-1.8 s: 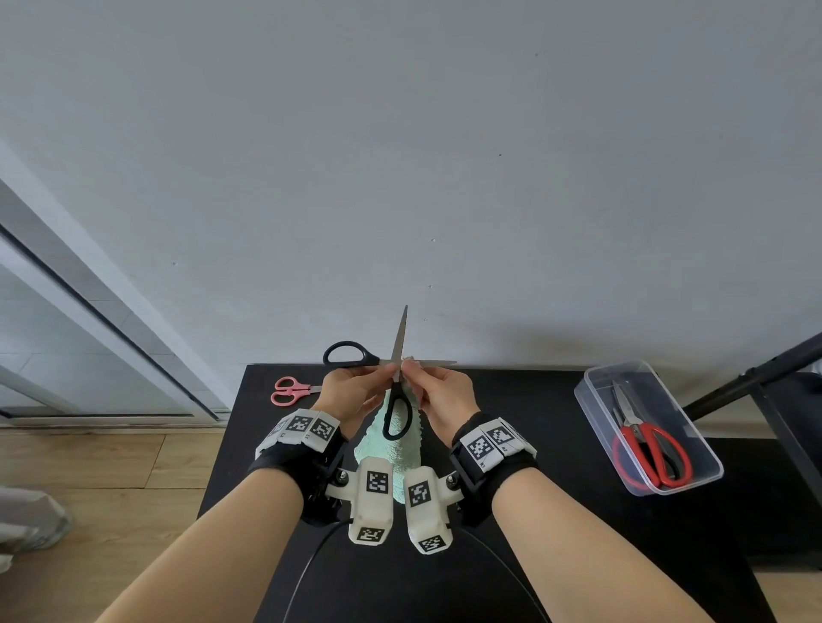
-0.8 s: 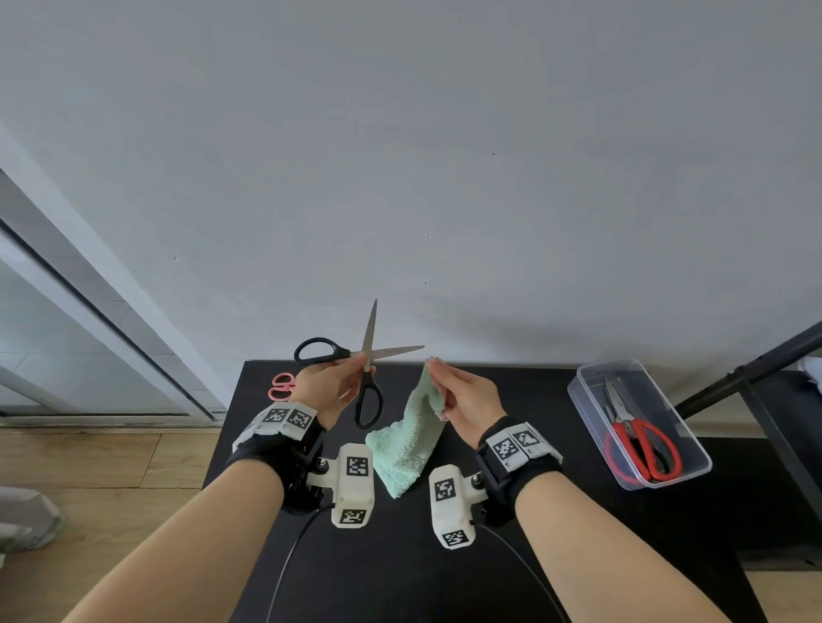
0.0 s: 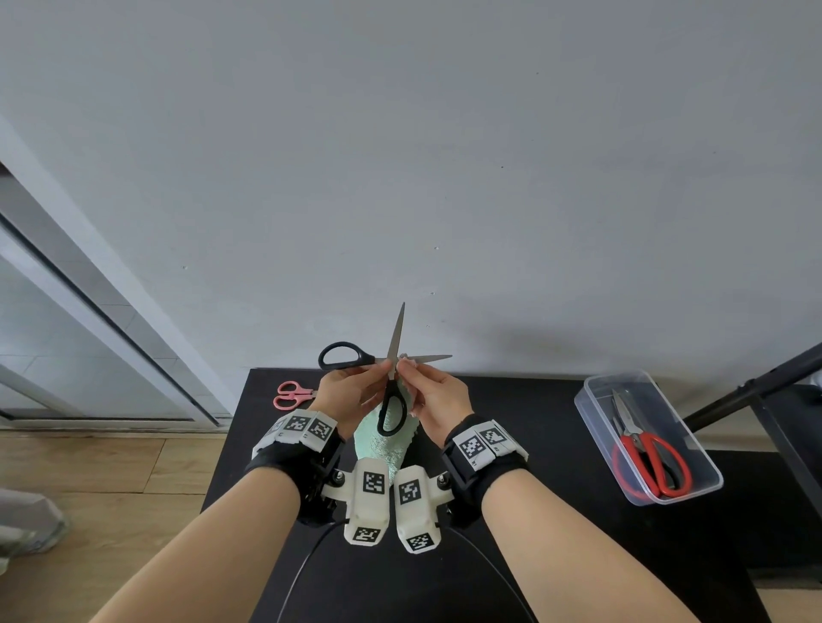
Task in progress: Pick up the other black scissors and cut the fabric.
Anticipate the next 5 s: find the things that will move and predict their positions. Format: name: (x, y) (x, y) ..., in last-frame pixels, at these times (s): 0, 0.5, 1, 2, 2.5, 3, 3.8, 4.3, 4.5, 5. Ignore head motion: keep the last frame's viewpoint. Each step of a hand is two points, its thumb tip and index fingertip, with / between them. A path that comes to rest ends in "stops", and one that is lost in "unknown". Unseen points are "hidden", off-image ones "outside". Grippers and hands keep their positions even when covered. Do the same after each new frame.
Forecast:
black-handled scissors: (392, 364) (387, 364) (387, 366) (385, 425) (390, 421) (392, 419) (363, 410) (385, 419) (385, 413) (395, 412)
light green cloth: (387, 442) (388, 434) (399, 433) (434, 423) (419, 449) (421, 451) (436, 448) (414, 444) (411, 453) (419, 452)
left hand: (389, 364)/(394, 364) (383, 363)/(386, 366) (384, 366)/(385, 368) (388, 427)/(380, 430) (400, 426)/(387, 429) (396, 414)/(390, 415) (365, 409)/(361, 409) (383, 418)/(379, 420) (387, 414)/(380, 415) (395, 414)/(391, 412)
right hand: (399, 367)/(398, 364) (401, 360)/(404, 380) (420, 364)/(418, 381) (442, 359)/(443, 362) (402, 415)/(399, 413) (400, 419)/(402, 417) (448, 406)/(449, 404) (400, 392)/(401, 392) (393, 413)/(393, 408) (413, 415)/(413, 406)

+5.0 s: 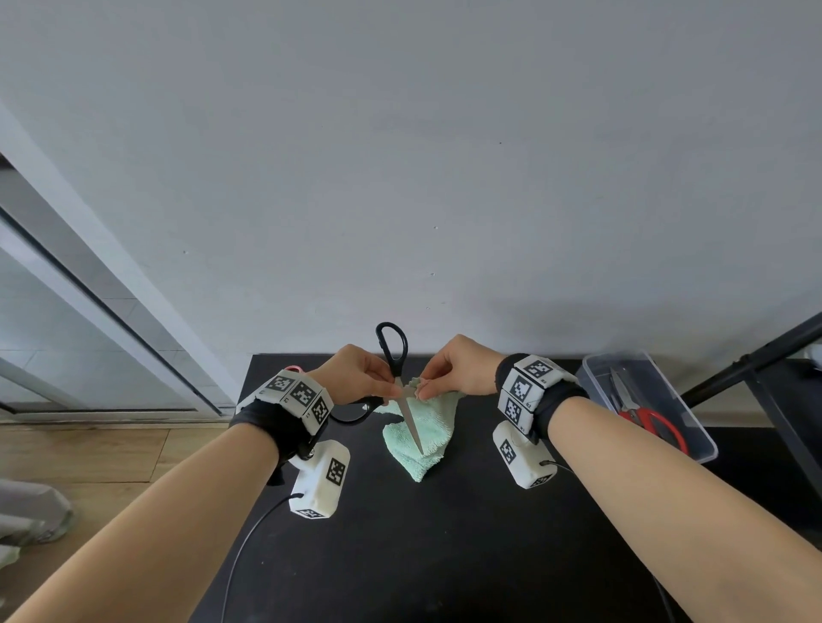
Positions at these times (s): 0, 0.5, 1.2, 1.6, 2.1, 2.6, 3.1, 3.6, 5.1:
black-handled scissors: (398, 390) (378, 381) (396, 370) (397, 373) (396, 368) (386, 359) (394, 356) (393, 355) (363, 356)
light green cloth: (423, 429) (438, 420) (403, 424) (401, 426) (410, 416) (437, 392) (416, 404) (405, 399) (413, 411)
left hand: (398, 392)/(394, 391) (376, 379)/(373, 382) (400, 368)/(394, 372) (403, 372)/(394, 373) (400, 367)/(393, 368) (388, 358)/(383, 361) (393, 357)/(385, 357) (397, 357)/(388, 358) (362, 355)/(357, 347)
right hand: (416, 394)/(415, 385) (446, 374)/(448, 364) (414, 370)/(416, 365) (411, 370)/(411, 366) (424, 358)/(427, 353) (464, 338)/(465, 337) (412, 361)/(424, 357) (402, 355)/(441, 347) (429, 383)/(432, 378)

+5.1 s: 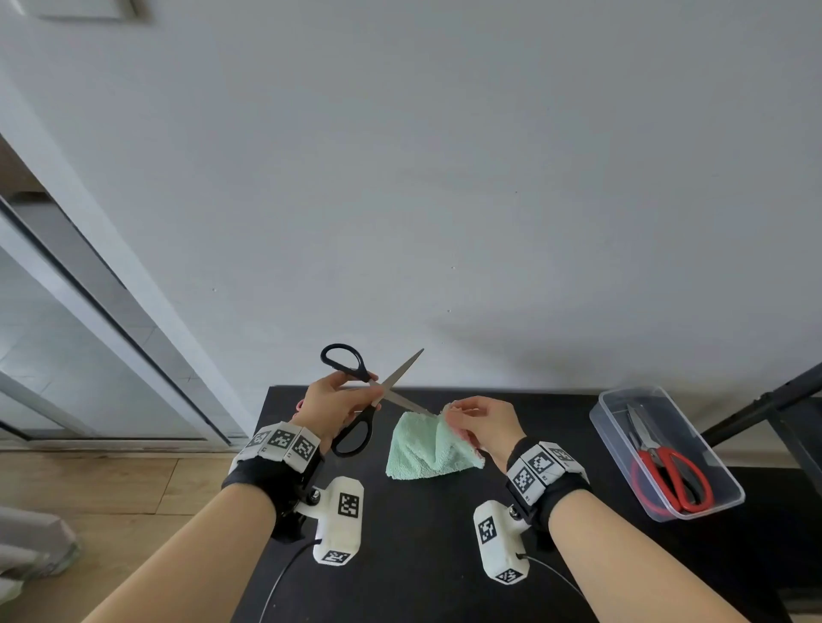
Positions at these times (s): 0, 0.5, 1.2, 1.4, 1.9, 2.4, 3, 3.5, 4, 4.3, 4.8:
black-handled scissors: (381, 390) (374, 392) (376, 373) (380, 373) (385, 381) (376, 382) (372, 392) (380, 396) (385, 418) (380, 433) (378, 451)
light green cloth: (432, 447) (427, 452) (420, 461) (420, 461) (420, 461) (420, 461) (420, 461) (420, 461) (420, 461) (420, 461) (433, 450)
left hand: (381, 390)/(375, 381) (374, 393)/(368, 389) (379, 373)/(372, 369) (382, 375)/(375, 370) (382, 382)/(381, 379) (371, 384)/(376, 380) (357, 419)/(374, 388) (343, 409)/(369, 396) (378, 416)/(384, 421) (379, 429)/(380, 433) (379, 446)/(377, 448)
right hand: (446, 418)/(449, 413) (436, 435)/(437, 424) (393, 401)/(389, 403) (376, 407)/(376, 399) (377, 413)/(375, 403) (387, 408)/(393, 392) (410, 397)/(404, 395) (420, 414)/(414, 406) (419, 431)/(416, 422) (454, 441)/(453, 442) (465, 466)/(474, 463)

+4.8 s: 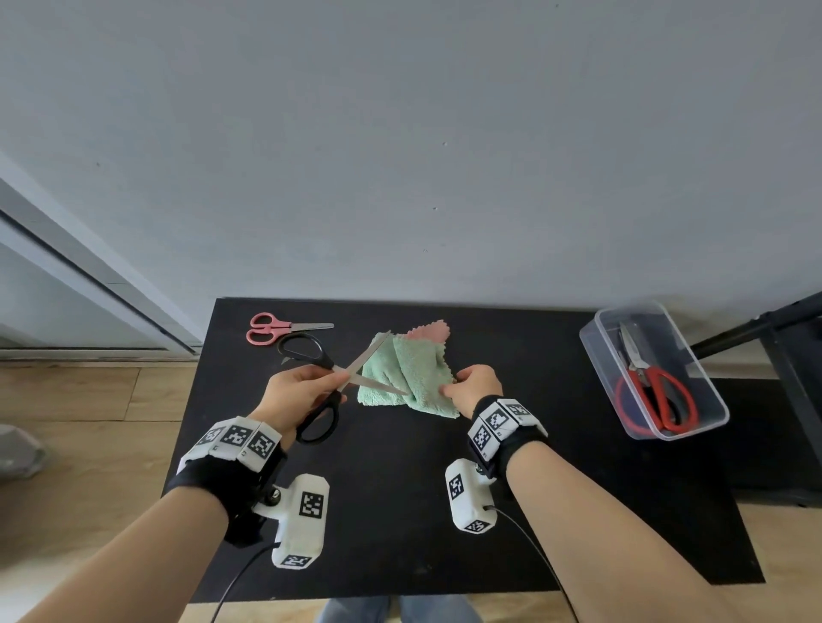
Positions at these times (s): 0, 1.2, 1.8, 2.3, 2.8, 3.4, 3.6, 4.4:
black-handled scissors: (347, 376) (352, 377) (365, 346) (383, 328) (377, 325) (364, 315) (318, 293) (373, 321)
light green cloth: (410, 374) (408, 379) (407, 376) (405, 388) (402, 391) (404, 396) (419, 398) (392, 397)
left hand: (348, 372)/(345, 374) (352, 373)/(350, 376) (366, 344)/(363, 346) (383, 329)/(378, 330) (379, 325)/(373, 325) (365, 314)/(363, 318) (323, 292)/(317, 296) (377, 322)/(370, 323)
right hand: (445, 389)/(454, 385) (443, 385)/(441, 391) (423, 344)/(429, 347) (389, 336)/(390, 329) (388, 334)/(387, 334) (393, 332)/(395, 337) (430, 346)/(432, 350) (383, 327)/(382, 326)

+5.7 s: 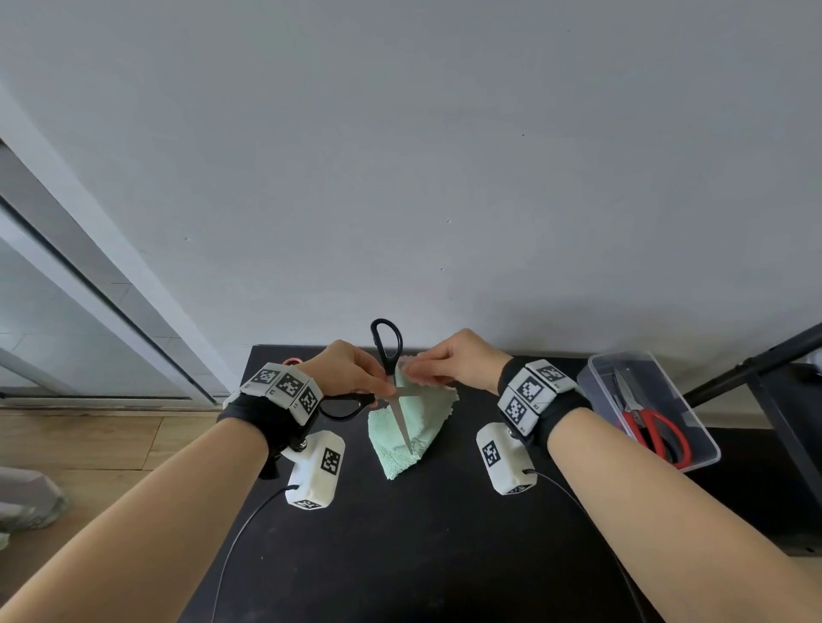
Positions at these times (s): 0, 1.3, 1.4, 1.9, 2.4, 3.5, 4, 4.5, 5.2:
black-handled scissors: (392, 392) (374, 388) (383, 393) (393, 394) (390, 391) (349, 378) (360, 350) (376, 340) (400, 341)
light green cloth: (411, 423) (441, 426) (432, 426) (420, 440) (429, 434) (444, 432) (436, 444) stops
left hand: (393, 389)/(389, 389) (377, 389)/(367, 387) (388, 394)/(378, 392) (391, 396)/(388, 393) (390, 390)/(387, 389) (347, 377)/(346, 377) (360, 347)/(355, 348) (380, 339)/(374, 342) (360, 312)/(356, 307)
right hand: (405, 369)/(407, 374) (448, 360)/(449, 358) (435, 359)/(435, 361) (409, 401)/(409, 392) (429, 387)/(426, 377) (440, 376)/(442, 372) (418, 396)/(425, 398) (393, 387)/(394, 391) (396, 373)/(395, 363)

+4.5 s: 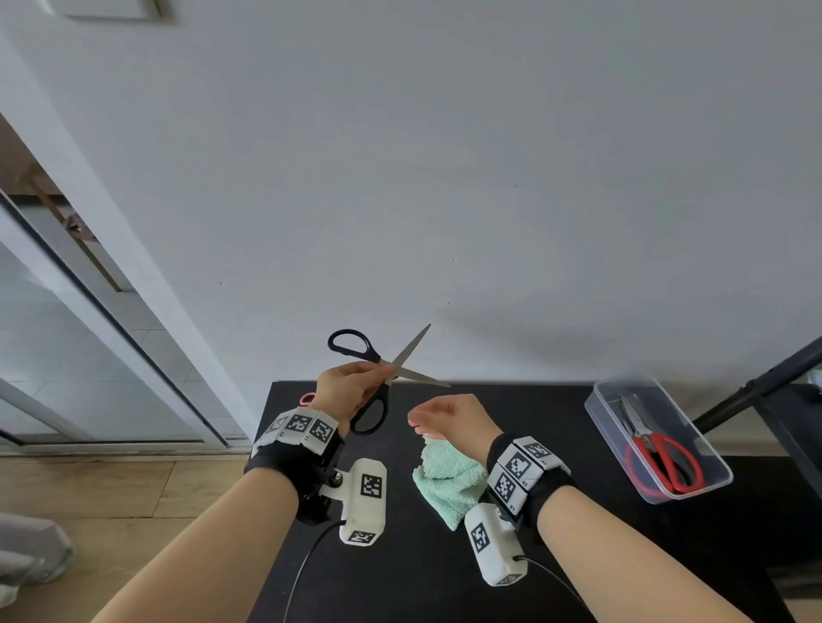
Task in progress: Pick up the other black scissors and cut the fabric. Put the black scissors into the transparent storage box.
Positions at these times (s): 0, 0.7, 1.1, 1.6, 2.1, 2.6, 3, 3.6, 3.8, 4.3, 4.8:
black-handled scissors: (392, 369) (415, 369) (429, 368) (431, 382) (450, 387) (526, 419) (630, 435) (677, 438) (671, 434) (664, 442) (657, 429)
left hand: (396, 367)/(389, 371) (377, 343)/(373, 339) (379, 368)/(381, 366) (394, 405)/(397, 397) (429, 419)/(426, 411) (489, 433)/(486, 439) (566, 438)/(565, 446) (622, 443)/(624, 449) (625, 447)/(626, 452) (609, 443)/(614, 449) (529, 430)/(533, 435)
right hand: (409, 412)/(409, 417) (411, 399)/(410, 390) (426, 395)/(423, 388) (431, 400)/(429, 392) (437, 406)/(441, 399) (513, 435)/(520, 421) (619, 439)/(618, 430) (668, 450)/(666, 453) (661, 443)/(664, 448) (664, 442)/(667, 450) (594, 421)/(588, 417)

